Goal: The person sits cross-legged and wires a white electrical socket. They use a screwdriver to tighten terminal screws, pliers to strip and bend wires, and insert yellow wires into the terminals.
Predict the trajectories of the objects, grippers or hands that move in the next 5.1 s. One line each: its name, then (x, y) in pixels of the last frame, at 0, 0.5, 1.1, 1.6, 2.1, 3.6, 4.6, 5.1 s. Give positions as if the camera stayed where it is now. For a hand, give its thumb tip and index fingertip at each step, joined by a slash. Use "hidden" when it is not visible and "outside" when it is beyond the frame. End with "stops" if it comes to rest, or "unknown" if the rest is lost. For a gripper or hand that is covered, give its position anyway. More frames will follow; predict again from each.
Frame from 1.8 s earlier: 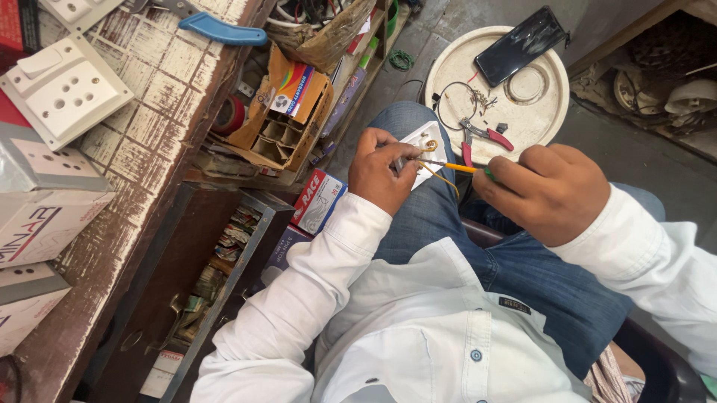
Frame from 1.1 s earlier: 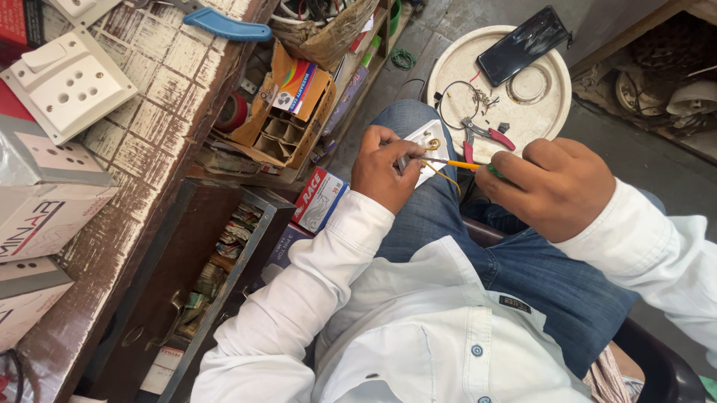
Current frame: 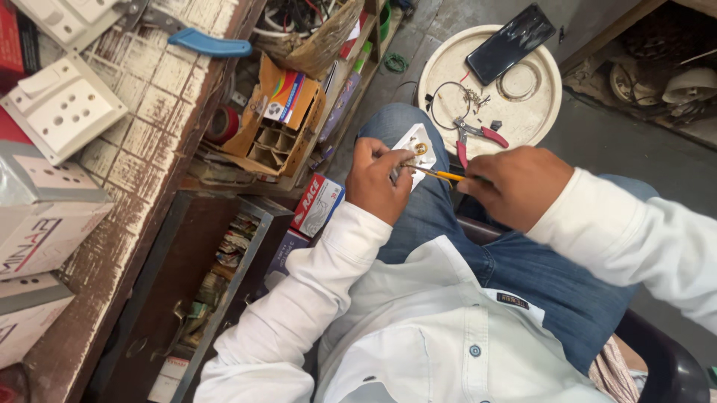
white electrical socket: (412, 154) (414, 158) (413, 159) (413, 159) (413, 163) (406, 168) (422, 224) (424, 214)
green and yellow screwdriver: (450, 176) (464, 162) (461, 166) (460, 167) (466, 167) (515, 125) (552, 132) (552, 132)
yellow wire: (432, 176) (432, 176) (432, 176) (432, 176) (432, 176) (432, 176) (444, 179) (487, 148)
left hand: (407, 171)/(410, 152) (407, 174)/(415, 154) (407, 176)/(414, 156) (408, 176)/(415, 156) (409, 176)/(414, 157) (405, 178)/(382, 162) (406, 235)/(426, 179) (432, 225)/(391, 205)
right hand: (464, 191)/(472, 179) (491, 183)/(473, 165) (487, 188)/(473, 170) (475, 186)/(482, 172) (468, 179)/(478, 149) (511, 134)/(519, 127) (445, 172)/(447, 159) (475, 168)/(470, 162)

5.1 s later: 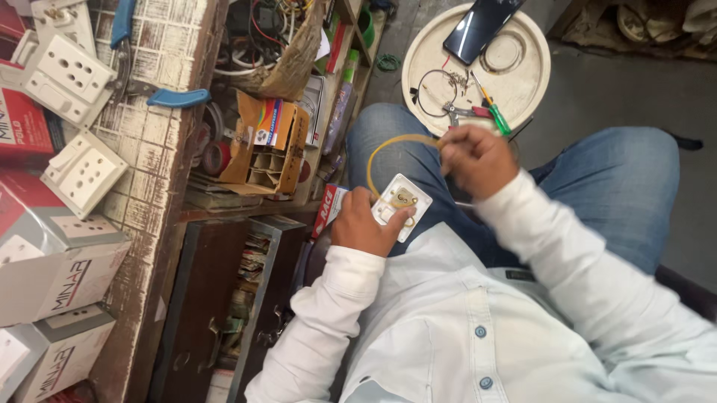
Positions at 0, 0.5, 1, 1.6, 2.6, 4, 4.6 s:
white electrical socket: (402, 206) (393, 198) (404, 193) (397, 186) (388, 190) stops
red-handled pliers: (460, 113) (460, 113) (460, 113) (460, 113) (460, 113) (430, 217) (424, 229)
yellow wire: (398, 139) (378, 231) (383, 218) (368, 213) (351, 190) (375, 165) (367, 178)
left hand: (411, 214)/(372, 203) (381, 193)/(372, 197) (370, 205)/(375, 198) (341, 197)/(346, 188) (397, 221)/(391, 208) (382, 200)/(378, 198) (386, 218)/(389, 226)
right hand: (446, 153)/(441, 148) (421, 232)/(410, 230) (419, 209)/(412, 206) (413, 203)/(408, 195) (410, 212)/(404, 205) (450, 247)/(422, 221) (450, 258)/(423, 243)

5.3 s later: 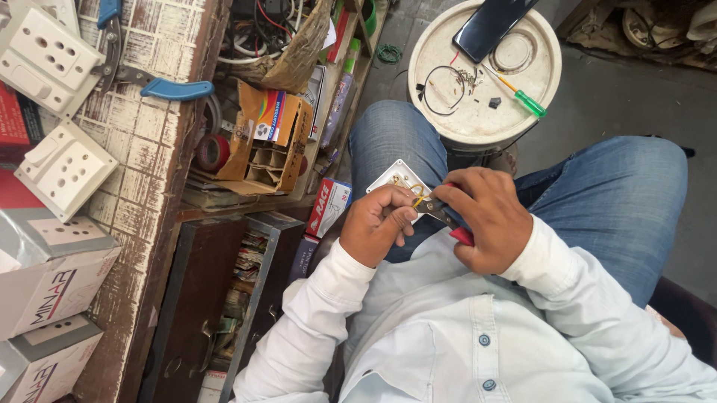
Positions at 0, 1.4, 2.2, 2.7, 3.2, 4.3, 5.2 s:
white electrical socket: (400, 190) (400, 190) (440, 206) (500, 229) (472, 227) (407, 186) (414, 224)
red-handled pliers: (445, 218) (472, 117) stops
yellow wire: (419, 199) (432, 189) (413, 165) (586, 35) (527, 42) (440, 198) (444, 190)
left hand: (411, 209)/(412, 211) (379, 189)/(396, 200) (391, 228)/(390, 207) (469, 177)/(467, 163) (448, 152)/(452, 135) (429, 235)/(391, 181) (400, 219)/(409, 218)
right hand: (465, 243)/(438, 194) (455, 124)/(466, 103) (382, 226)/(373, 230) (479, 209)/(471, 169) (458, 179)/(458, 176) (437, 183)/(437, 173) (431, 226)/(428, 221)

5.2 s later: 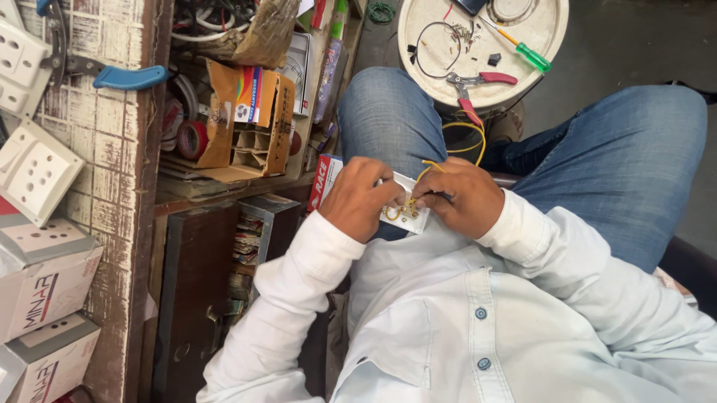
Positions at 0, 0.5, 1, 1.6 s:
white electrical socket: (403, 204) (399, 197) (391, 191) (393, 188)
yellow wire: (432, 166) (411, 175) (397, 168) (412, 149)
left hand: (387, 199)/(396, 197) (388, 202)/(391, 184) (388, 189)/(379, 184) (384, 186)/(377, 181)
right hand: (421, 205)/(417, 199) (415, 198)/(411, 193) (408, 191)/(412, 191) (410, 190)/(409, 180)

